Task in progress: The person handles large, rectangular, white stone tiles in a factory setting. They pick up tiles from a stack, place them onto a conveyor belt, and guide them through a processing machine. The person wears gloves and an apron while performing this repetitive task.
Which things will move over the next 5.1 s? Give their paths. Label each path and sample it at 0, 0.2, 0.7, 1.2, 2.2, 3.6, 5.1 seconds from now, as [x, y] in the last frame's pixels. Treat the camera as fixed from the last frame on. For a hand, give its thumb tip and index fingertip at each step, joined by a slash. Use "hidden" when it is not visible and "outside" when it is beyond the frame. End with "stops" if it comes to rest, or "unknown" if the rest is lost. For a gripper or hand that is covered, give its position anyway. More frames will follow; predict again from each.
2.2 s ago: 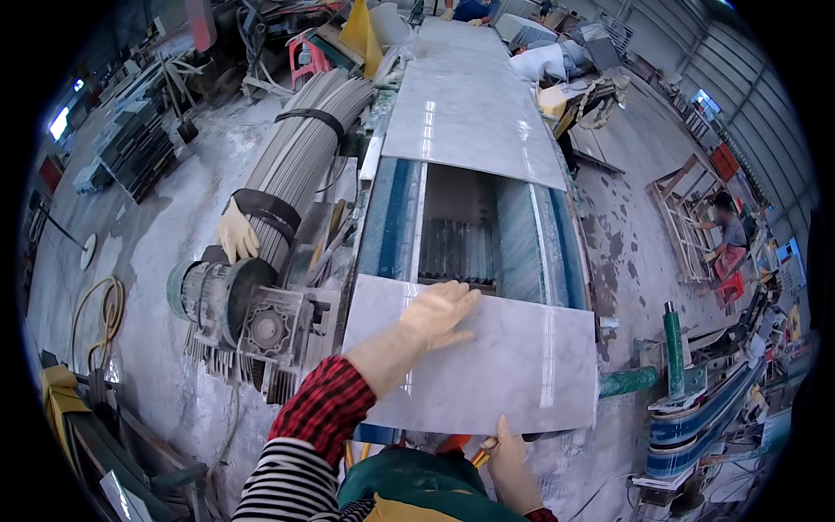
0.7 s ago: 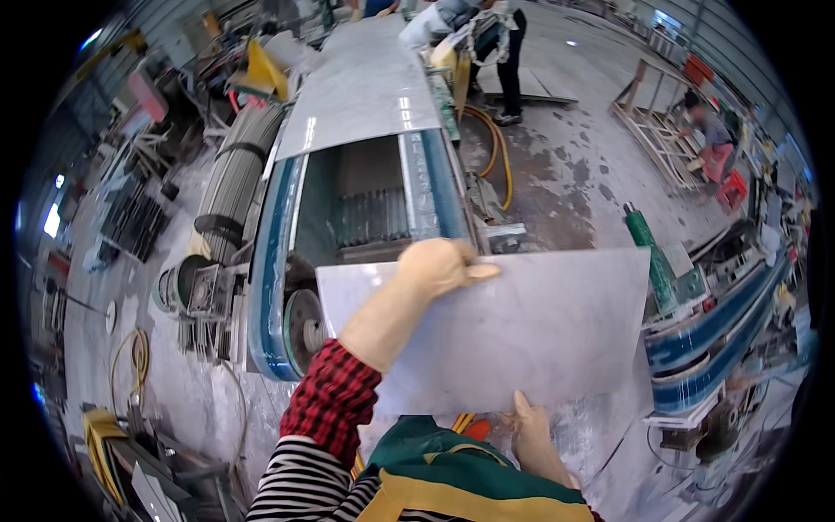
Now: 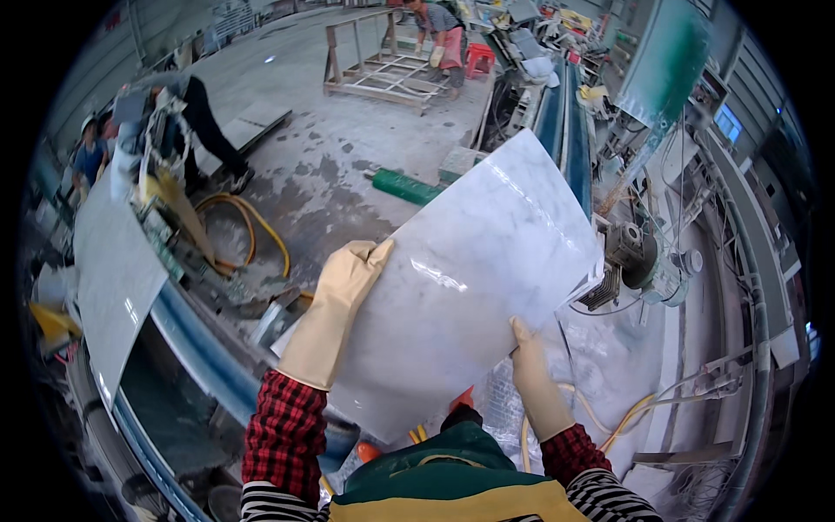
white marble tile: [457, 287] [504, 252] [530, 259] [540, 243] [546, 207] [548, 193] [551, 179]
left hand: [388, 244]/[376, 262] [442, 231]/[431, 246] [476, 250]/[468, 267] [488, 233]/[490, 252] [492, 243]/[496, 258] [444, 258]/[460, 266] [506, 209]/[507, 200]
right hand: [512, 320]/[507, 321] [551, 268]/[548, 274] [567, 264]/[562, 277] [565, 336]/[551, 349] [585, 281]/[573, 296] [515, 224]/[516, 222] [570, 237]/[575, 223]

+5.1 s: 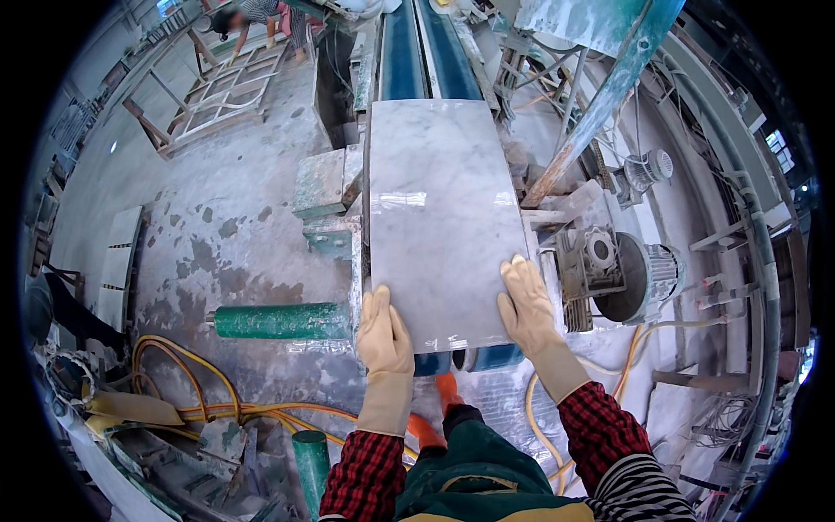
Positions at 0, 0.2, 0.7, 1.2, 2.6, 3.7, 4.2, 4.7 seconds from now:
white marble tile: [441, 215] [442, 211] [444, 205] [410, 203] stops
left hand: [389, 308]/[384, 289] [391, 306]/[385, 287] [385, 293]/[383, 275] [317, 500]/[317, 485] outside outside stops
right hand: [506, 295]/[507, 269] [507, 293]/[509, 266] [508, 283]/[509, 261] [450, 425]/[435, 413] outside outside outside outside

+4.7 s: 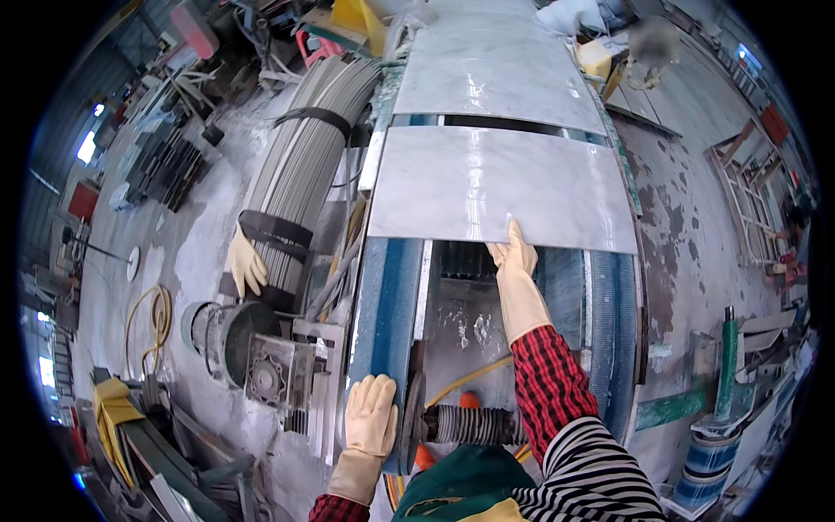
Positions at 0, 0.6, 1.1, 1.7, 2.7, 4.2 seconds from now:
white marble tile: [496, 183] [493, 332] [522, 355] [544, 346] [526, 397] [518, 418]
left hand: [393, 408]/[392, 385] [351, 425]/[341, 406] [334, 464]/[341, 450] [355, 477]/[363, 464] [378, 472]/[416, 444] [412, 469]/[433, 458]
right hand: [509, 224]/[504, 221] [520, 397]/[511, 387] [549, 453]/[545, 438] [573, 447]/[574, 430] [470, 505]/[453, 479] [489, 497]/[487, 481]

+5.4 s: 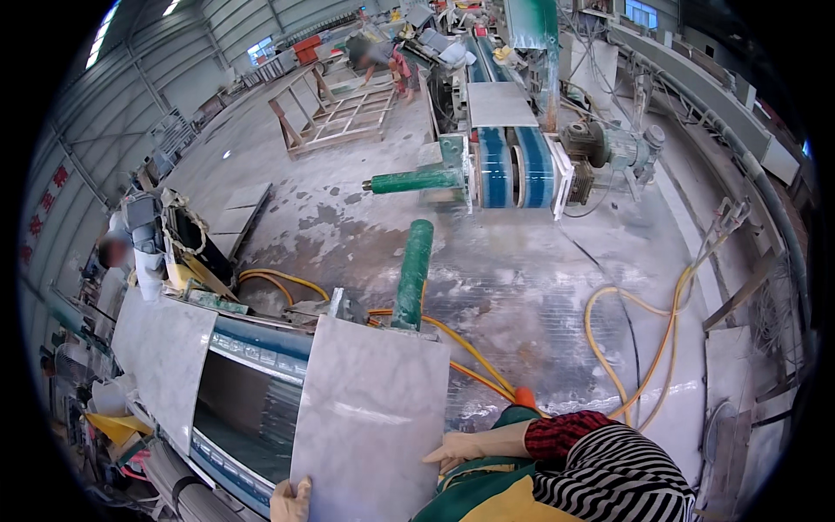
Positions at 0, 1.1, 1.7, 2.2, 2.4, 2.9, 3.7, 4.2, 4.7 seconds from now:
white marble tile: [372, 418] [532, 153] [513, 164] [504, 143] [504, 136] [509, 128] [509, 127] [507, 125] [500, 138]
left hand: [306, 481]/[296, 484] [477, 234]/[471, 257] [478, 206]/[476, 224] [478, 190]/[479, 209] [478, 185]/[479, 204] [476, 183]/[480, 198] [474, 182]/[480, 195] [470, 215]/[479, 230] [467, 208]/[486, 219]
right hand: [427, 463]/[438, 466] [548, 190]/[549, 197] [550, 192]/[555, 202] [560, 202]/[557, 214] [558, 215]/[557, 233] [556, 196]/[555, 214] [555, 198]/[554, 215] [555, 193]/[554, 210] [558, 186]/[558, 199]

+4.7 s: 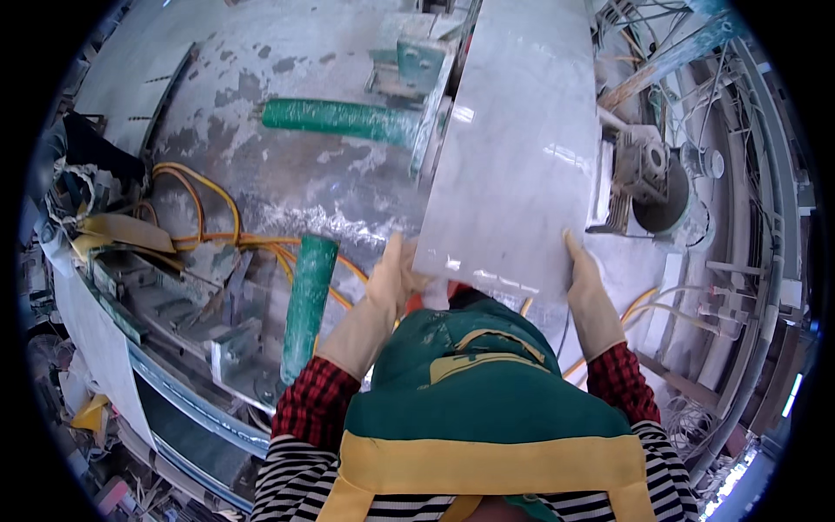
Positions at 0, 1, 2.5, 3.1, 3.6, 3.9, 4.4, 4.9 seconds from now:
white marble tile: [511, 170] [505, 169] [519, 116] stops
left hand: [398, 232]/[429, 238] [394, 227]/[428, 209] [235, 409]/[219, 399] [238, 407]/[223, 398] [243, 417]/[229, 411] [247, 412]/[237, 410] [257, 408]/[237, 402] [248, 493]/[239, 497]
right hand: [567, 231]/[556, 234] [538, 224]/[536, 203] [506, 286]/[502, 278] [426, 323]/[421, 311] [473, 333]/[474, 320] [463, 325]/[463, 319] [384, 343]/[383, 330] [419, 319]/[421, 309]

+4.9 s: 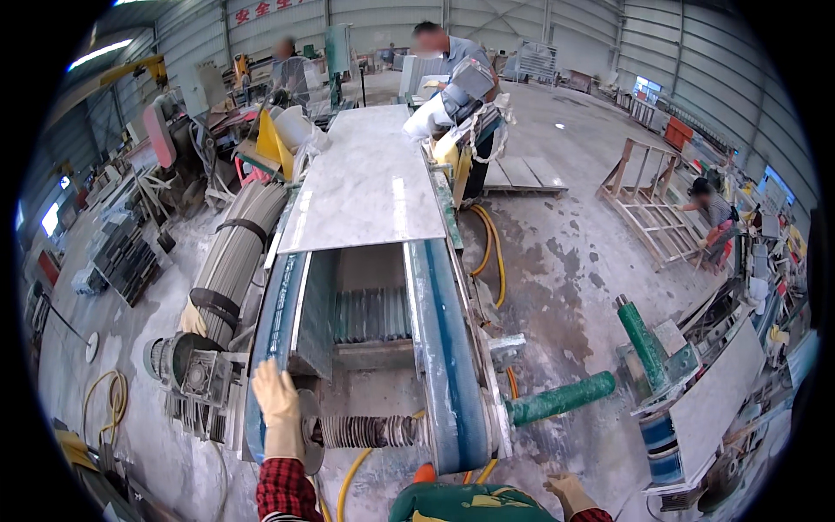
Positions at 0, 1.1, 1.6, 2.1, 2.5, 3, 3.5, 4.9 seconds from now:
left hand: [285, 374]/[270, 360] [294, 402]/[260, 384] unknown
right hand: [546, 479]/[546, 477] [530, 473]/[531, 469] [527, 468]/[527, 463] [525, 469]/[523, 466] [518, 473]/[516, 468] [508, 468]/[509, 464] [515, 482]/[512, 478] [518, 479]/[516, 474]

